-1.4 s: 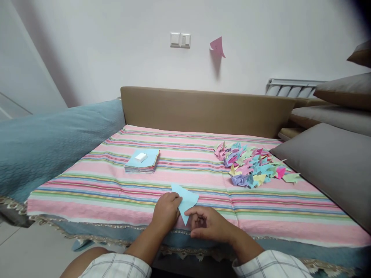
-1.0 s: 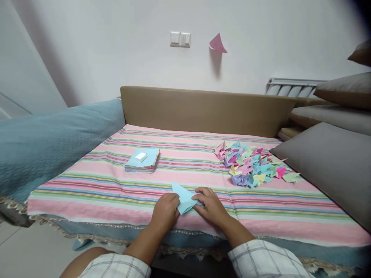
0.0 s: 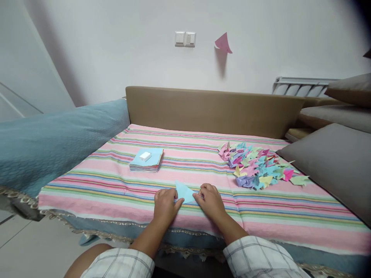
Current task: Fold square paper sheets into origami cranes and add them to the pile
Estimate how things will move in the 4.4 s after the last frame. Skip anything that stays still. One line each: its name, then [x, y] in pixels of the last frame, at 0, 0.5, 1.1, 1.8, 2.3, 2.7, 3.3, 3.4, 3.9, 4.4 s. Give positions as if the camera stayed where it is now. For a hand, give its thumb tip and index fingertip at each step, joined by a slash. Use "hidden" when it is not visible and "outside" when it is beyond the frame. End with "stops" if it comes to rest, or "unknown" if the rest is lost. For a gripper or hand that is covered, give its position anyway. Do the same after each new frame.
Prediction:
left hand: [181, 199]/[177, 198] [181, 199]/[181, 190] stops
right hand: [195, 194]/[199, 198] [195, 195]/[200, 199] [196, 194]/[200, 197] [197, 193]/[201, 196] [189, 207]/[185, 201] [196, 202]/[194, 198] [211, 193]/[208, 193] [207, 195]/[203, 193] [191, 207]/[185, 201] [190, 207]/[185, 202]

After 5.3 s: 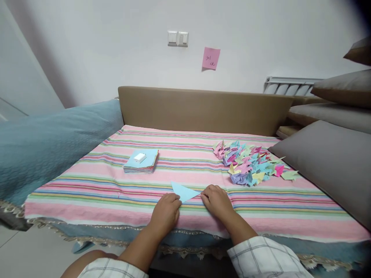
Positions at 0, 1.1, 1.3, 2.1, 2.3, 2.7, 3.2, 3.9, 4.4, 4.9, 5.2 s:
light blue origami paper sheet: [184, 193] [183, 193] [184, 193] [183, 192] [184, 191] [184, 198] [189, 212] [189, 214] [187, 216] [186, 216] [184, 220]
left hand: [175, 207]/[182, 207] [180, 207]/[185, 200] [186, 212]/[187, 198] [176, 199]/[175, 188] [177, 196]/[176, 183] [182, 194]/[182, 197] [189, 201]/[186, 205] [185, 199]/[183, 198] [186, 199]/[183, 201] stops
right hand: [203, 194]/[201, 196] [193, 196]/[190, 188] [193, 196]/[190, 188] [192, 196]/[190, 190] [191, 197]/[191, 192] [187, 199]/[188, 196] [188, 196]/[189, 198] [187, 197]/[188, 196] [185, 203]/[188, 201] [184, 204]/[186, 203] [182, 205]/[185, 207]

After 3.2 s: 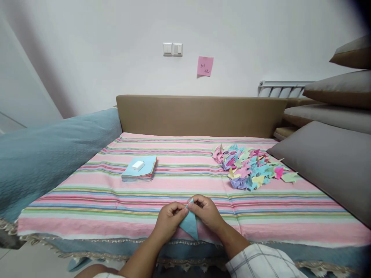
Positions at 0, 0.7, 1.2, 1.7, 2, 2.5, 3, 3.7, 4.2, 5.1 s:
light blue origami paper sheet: [190, 222] [190, 224] [188, 226] [187, 226] [185, 231] [191, 227] [193, 213] [191, 202] [185, 198] [185, 193]
left hand: [189, 210]/[187, 213] [186, 208]/[183, 206] [186, 207]/[183, 210] [185, 206]/[183, 209] [184, 205]/[181, 210] [189, 212]/[183, 217] [184, 209]/[180, 214] [193, 214]/[187, 221] [179, 197]/[176, 199] [182, 205]/[186, 205]
right hand: [188, 204]/[189, 207] [187, 206]/[188, 204] [185, 212]/[189, 210] [184, 213]/[187, 211] [182, 214]/[186, 216] [189, 201]/[192, 205] [199, 193]/[200, 200] [198, 193]/[196, 193] [189, 204]/[191, 194] [198, 194]/[195, 191]

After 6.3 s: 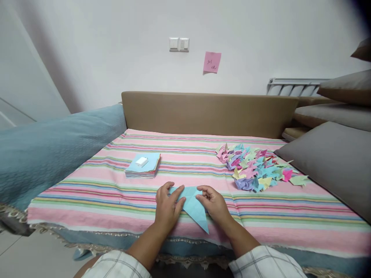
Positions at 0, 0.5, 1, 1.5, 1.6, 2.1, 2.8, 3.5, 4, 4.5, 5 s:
light blue origami paper sheet: [194, 204] [195, 207] [196, 206] [193, 202] [194, 202] [192, 202] [192, 188] [189, 198] [187, 198] [187, 198] [189, 201]
left hand: [182, 197]/[182, 187] [184, 201]/[186, 191] [182, 201]/[185, 202] [172, 205]/[182, 200] [174, 207]/[184, 200] [172, 204]/[178, 206] [171, 195]/[170, 198] [172, 194]/[165, 202] [173, 193]/[167, 201] [179, 202]/[177, 197] [181, 213]/[183, 204]
right hand: [197, 196]/[197, 188] [196, 198]/[204, 198] [201, 192]/[201, 196] [207, 192]/[206, 191] [208, 192]/[206, 190] [210, 197]/[206, 196] [211, 195]/[210, 195] [208, 192]/[207, 186] [191, 206]/[187, 200] stops

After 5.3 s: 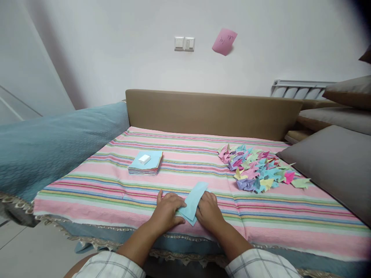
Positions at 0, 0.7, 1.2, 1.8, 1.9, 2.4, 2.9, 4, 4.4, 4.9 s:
left hand: [184, 220]/[187, 208] [182, 212]/[187, 210] [182, 213]/[188, 209] [182, 214]/[190, 206] [182, 214]/[190, 206] [183, 212]/[191, 205] [182, 212]/[186, 207] [184, 208]/[187, 192] [184, 208]/[187, 194] [185, 209]/[188, 196]
right hand: [195, 205]/[192, 202] [202, 201]/[198, 200] [202, 201]/[199, 200] [203, 202]/[199, 199] [202, 202]/[198, 200] [198, 202]/[195, 203] [194, 204]/[190, 198] [191, 206]/[189, 199] [193, 204]/[189, 197] [197, 212]/[191, 210]

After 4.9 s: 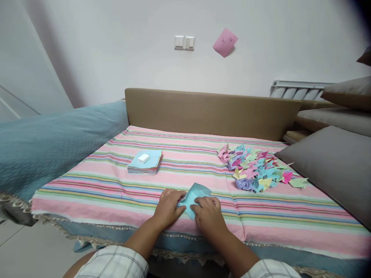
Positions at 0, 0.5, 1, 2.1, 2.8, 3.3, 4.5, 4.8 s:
left hand: [184, 208]/[187, 195] [183, 208]/[188, 198] [183, 208]/[187, 203] [182, 211]/[192, 199] [185, 204]/[185, 204] [184, 201]/[186, 195] stops
right hand: [196, 211]/[190, 209] [195, 214]/[191, 218] [197, 215]/[193, 219] [199, 217]/[194, 221] [206, 208]/[198, 209] [213, 184]/[204, 181] [204, 190]/[195, 187] [201, 194]/[193, 189]

